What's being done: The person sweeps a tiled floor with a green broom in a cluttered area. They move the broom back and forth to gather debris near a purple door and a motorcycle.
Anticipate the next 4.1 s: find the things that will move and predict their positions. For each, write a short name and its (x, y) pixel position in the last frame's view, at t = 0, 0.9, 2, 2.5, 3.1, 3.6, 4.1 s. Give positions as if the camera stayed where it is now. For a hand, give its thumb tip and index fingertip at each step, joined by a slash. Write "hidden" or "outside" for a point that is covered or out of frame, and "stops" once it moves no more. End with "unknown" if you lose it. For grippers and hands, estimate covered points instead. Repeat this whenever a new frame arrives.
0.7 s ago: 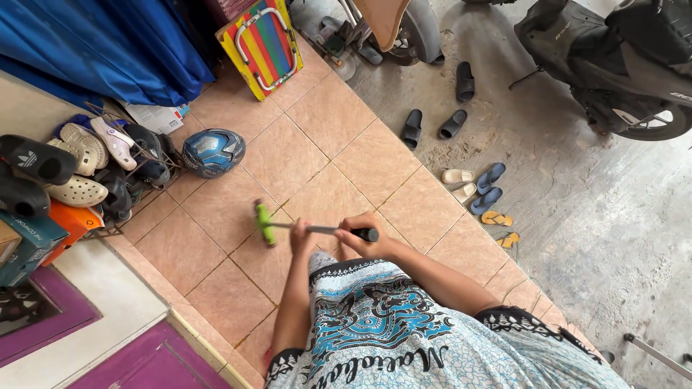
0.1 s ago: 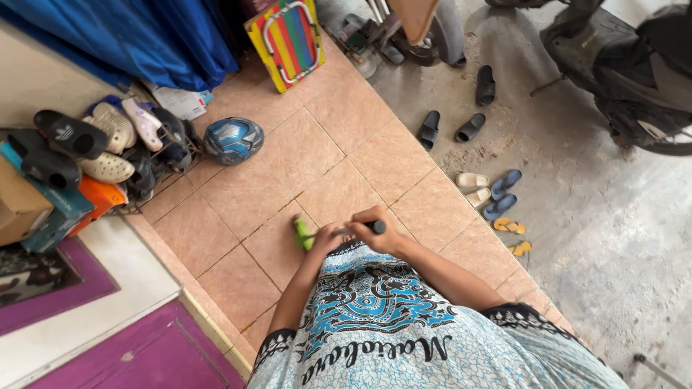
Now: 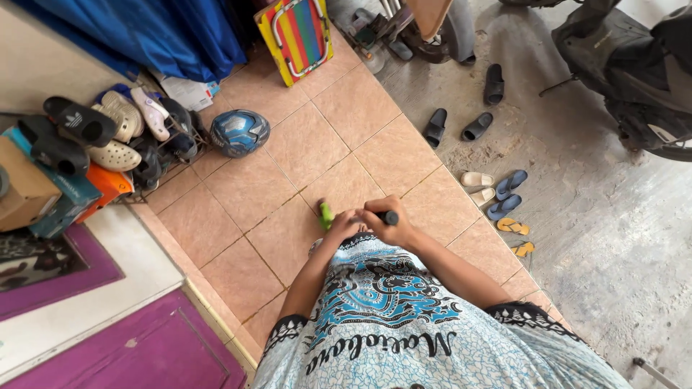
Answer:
green broom with grey handle: (333, 218) (339, 202) (400, 127) (391, 152) (447, 172) (442, 175) (479, 191)
left hand: (367, 217)/(365, 217) (369, 220)/(373, 203) (412, 155)/(409, 152) (409, 172)/(403, 174) (439, 201)/(433, 198) (442, 197)/(439, 194) (481, 211)/(476, 210)
right hand: (360, 211)/(369, 226) (369, 217)/(377, 225) (415, 112)/(421, 128) (454, 143)/(457, 162) (499, 187)/(498, 202) (495, 181)/(497, 194) (576, 206)/(572, 222)

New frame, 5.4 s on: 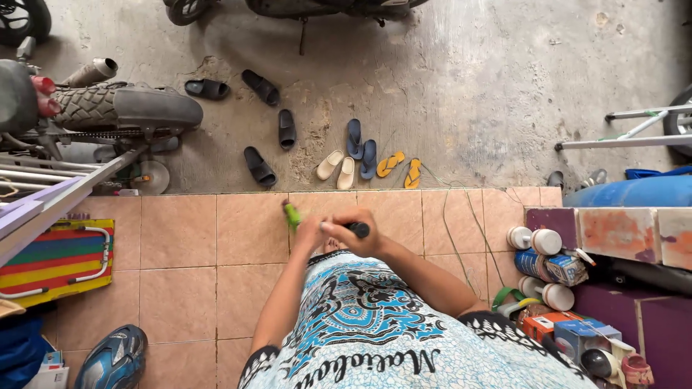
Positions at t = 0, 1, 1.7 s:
green broom with grey handle: (303, 221) (300, 203) (256, 350)
left hand: (332, 225)/(328, 224) (325, 203)/(321, 207) (288, 305)/(285, 310)
right hand: (327, 227)/(334, 236) (307, 252)/(321, 255) (305, 338)/(315, 328)

